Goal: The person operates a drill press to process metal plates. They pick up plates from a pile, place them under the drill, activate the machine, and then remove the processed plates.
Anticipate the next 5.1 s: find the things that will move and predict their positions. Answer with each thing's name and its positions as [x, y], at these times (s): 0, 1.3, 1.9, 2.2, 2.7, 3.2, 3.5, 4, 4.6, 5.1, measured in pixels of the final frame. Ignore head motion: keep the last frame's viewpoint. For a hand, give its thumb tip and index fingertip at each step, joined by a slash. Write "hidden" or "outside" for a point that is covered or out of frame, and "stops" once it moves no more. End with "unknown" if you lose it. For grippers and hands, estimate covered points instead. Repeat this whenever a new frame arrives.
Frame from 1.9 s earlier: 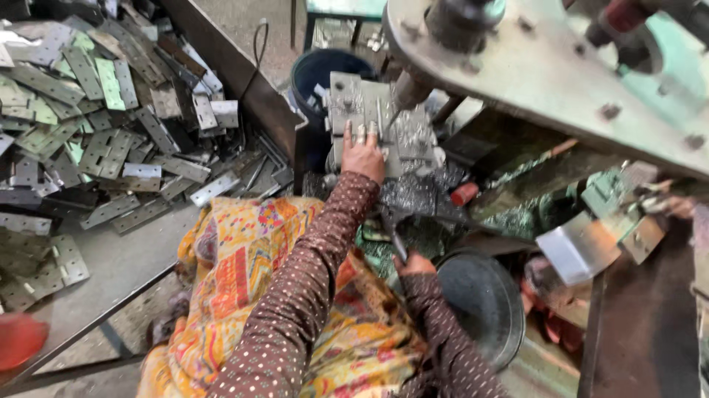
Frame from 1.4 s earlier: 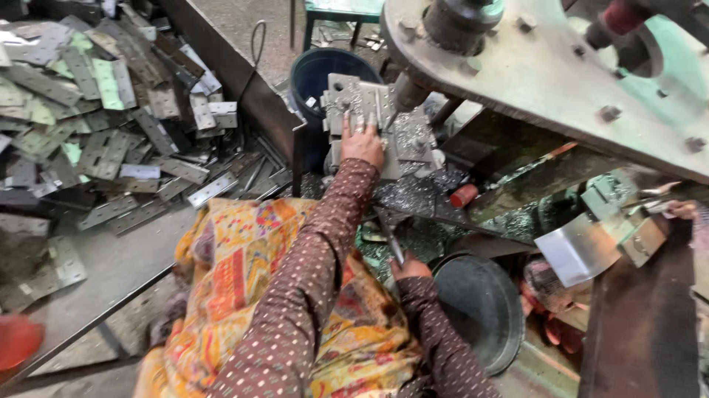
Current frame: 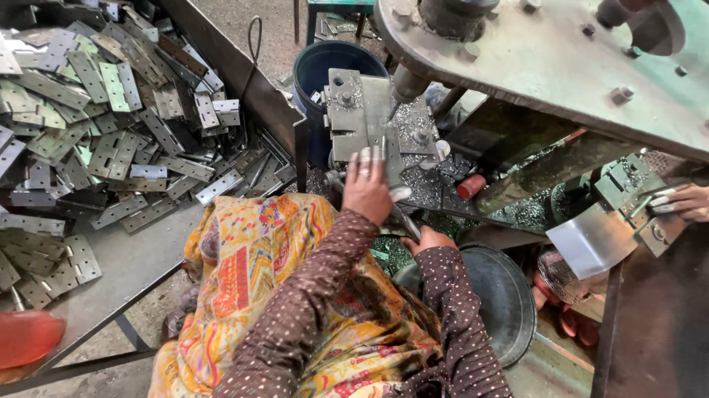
metal drill press lever handle: [408, 223] [408, 222] [410, 228] [402, 240] [406, 238] [405, 239] [412, 230] [407, 237] [421, 218] [429, 222]
steel hinge plate: [379, 160] [378, 138] [381, 134] [377, 121] [376, 111] [379, 110] [378, 108] [377, 105] hidden hidden
left hand: [384, 181]/[373, 159] [388, 155]/[378, 147] [386, 161]/[379, 157] [386, 153]/[379, 153] [383, 146]/[374, 148] [384, 149]/[377, 153] [382, 150]/[376, 153] [383, 153]/[380, 153] [251, 129]/[237, 116] [150, 157]/[119, 146]
right hand: [401, 240]/[423, 238] [403, 239]/[419, 237] [402, 242]/[421, 242] [397, 250]/[414, 247] [397, 248]/[416, 250] [402, 247]/[417, 249] [404, 244]/[421, 243] [401, 251]/[417, 250] [415, 234]/[438, 235] [418, 235]/[437, 233]

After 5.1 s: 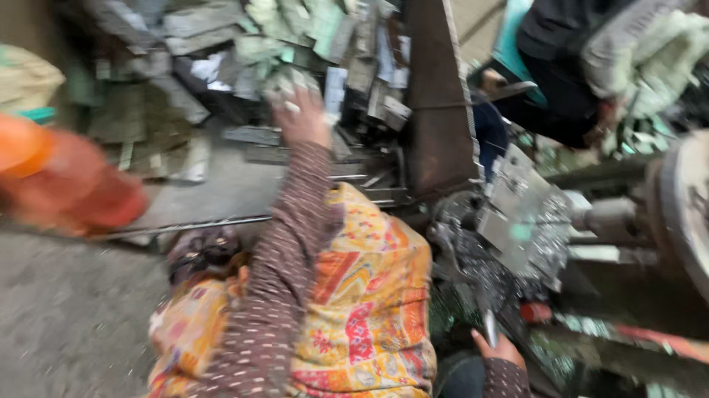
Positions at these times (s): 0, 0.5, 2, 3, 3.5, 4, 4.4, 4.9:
metal drill press lever handle: [489, 326] [483, 324] [487, 323] [475, 319] [469, 308] [471, 312] [460, 314] [453, 320]
steel hinge plate: hidden [291, 100] [476, 162] [528, 234] [536, 226] [542, 218] [546, 214] [543, 205]
left hand: [314, 110]/[301, 86] [300, 119]/[298, 114] [466, 185]/[477, 171] [519, 255]/[513, 238] [518, 252]/[511, 245] [520, 246]/[514, 241] [521, 244]/[517, 236] [518, 235]/[508, 233]
right hand: [472, 330]/[487, 340] [470, 332]/[484, 340] [475, 332]/[488, 343] [461, 327]/[470, 338] [453, 321]/[464, 329] [457, 321]/[469, 333] [449, 324]/[458, 332] [441, 327]/[453, 334]

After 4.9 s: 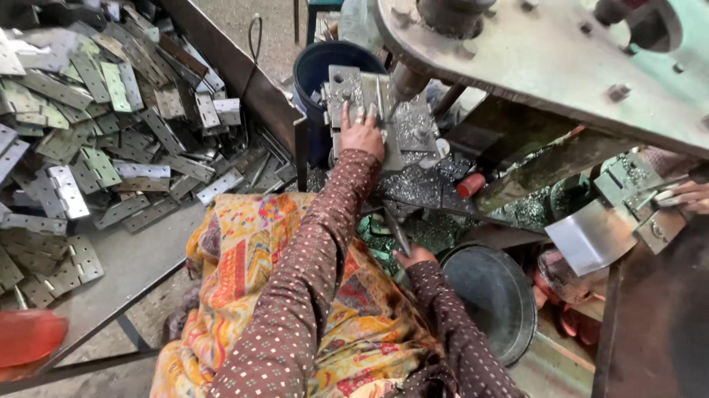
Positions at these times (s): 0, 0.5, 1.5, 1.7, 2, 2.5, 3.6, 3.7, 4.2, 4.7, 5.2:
metal drill press lever handle: [401, 239] [407, 222] [399, 223] [397, 228] [393, 235] [393, 231] [399, 222] [402, 221] [409, 227] stops
steel hinge plate: [377, 99] [365, 151] [376, 144] [371, 130] [372, 127] [369, 125] [368, 125] [368, 123] [381, 129] [383, 123] [382, 119]
left hand: [377, 137]/[373, 141] [379, 174]/[383, 164] [375, 167]/[372, 146] [376, 154]/[370, 141] [384, 156]/[372, 139] [374, 155]/[370, 139] [380, 151]/[373, 153] [379, 154]/[377, 153] [384, 157]/[376, 152] [387, 154]/[379, 142] [384, 154]/[380, 154]
right hand: [393, 250]/[410, 249] [396, 234]/[414, 235] [390, 235]/[409, 237] [391, 243]/[406, 245] [391, 249]/[400, 249] [389, 249]/[401, 248] [393, 242]/[406, 241] [395, 239]/[409, 238] [402, 244]/[422, 244] stops

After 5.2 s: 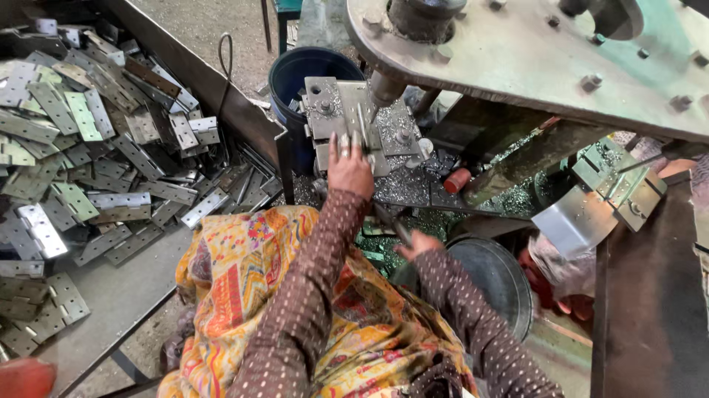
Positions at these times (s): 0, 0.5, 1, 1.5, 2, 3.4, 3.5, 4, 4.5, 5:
steel hinge plate: [360, 125] [357, 118] [343, 99] [349, 103] [349, 103] [349, 103] [349, 103] [349, 103] [351, 101] [348, 82]
steel hinge plate: [204, 130] [204, 130] [204, 130] [183, 116] [161, 101] [355, 155] [356, 150] [358, 144] [357, 141] [354, 118]
left hand: [365, 160]/[361, 160] [363, 157]/[358, 161] [357, 163]/[351, 152] [210, 129]/[180, 114] [185, 115]/[171, 103] [361, 175]/[355, 163] [362, 165]/[356, 154] [366, 163]/[357, 156] [370, 163]/[361, 163] [362, 150]/[355, 157]

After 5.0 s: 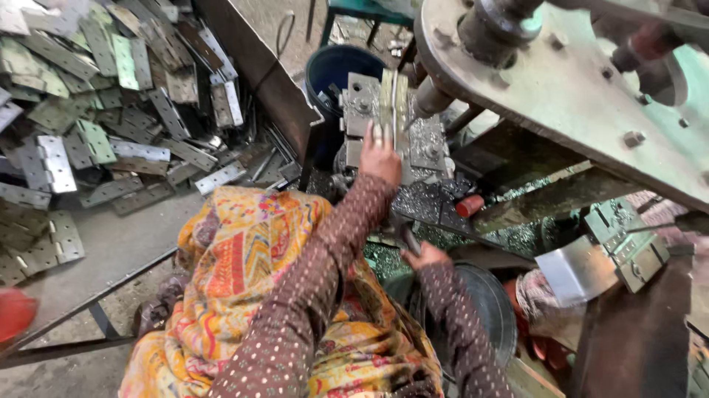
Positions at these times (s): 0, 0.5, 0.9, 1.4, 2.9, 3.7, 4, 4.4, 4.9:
metal drill press lever handle: [411, 241] [410, 243] [401, 250] [408, 238] [405, 239] [396, 254] [399, 256] [413, 236] [413, 240]
steel hinge plate: [392, 125] [392, 116] [393, 110] [391, 168] [391, 131] [388, 123] [380, 107] [390, 110] [390, 110]
left hand: [393, 158]/[384, 163] [390, 155]/[384, 155] [389, 147]/[385, 149] [401, 190]/[402, 179] [389, 159]/[386, 155] [391, 165]/[380, 166] [386, 150]/[381, 140] [293, 114]/[284, 106] [233, 107]/[227, 97]
right hand: [401, 256]/[417, 258] [401, 257]/[415, 260] [395, 263]/[408, 264] [397, 249]/[418, 248] [396, 256]/[412, 258] [389, 264]/[404, 262] [391, 260]/[408, 260] [402, 250]/[421, 254] [404, 253]/[422, 256]

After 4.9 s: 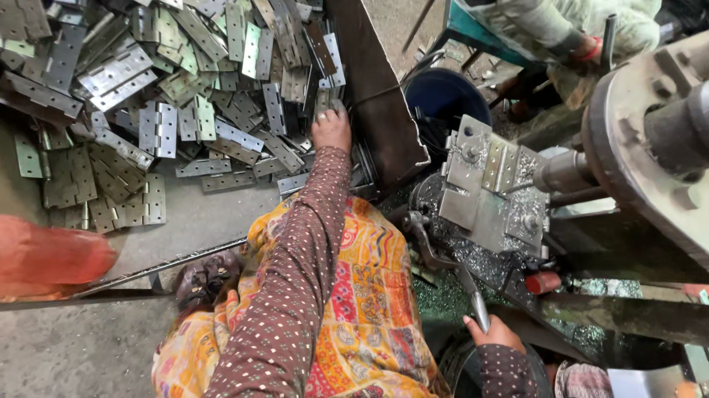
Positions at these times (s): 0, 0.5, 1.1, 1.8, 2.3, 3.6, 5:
metal drill press lever handle: [479, 307] [478, 311] [478, 310] [470, 309] [469, 305] [454, 315] [479, 307]
steel hinge plate: [329, 102] [360, 138] [504, 242] [495, 212] [496, 213] [511, 184] [508, 216]
left hand: [338, 117]/[336, 105] [355, 148]/[342, 130] [482, 261]/[491, 240] [494, 238]/[484, 221] [491, 237]/[484, 222] [499, 221]/[483, 214] [522, 238]/[514, 230]
right hand: [465, 319]/[482, 328] [466, 319]/[484, 322] [462, 323]/[484, 330] [457, 325]/[472, 333] [455, 316]/[472, 326] [441, 321]/[455, 324] [468, 319]/[485, 326]

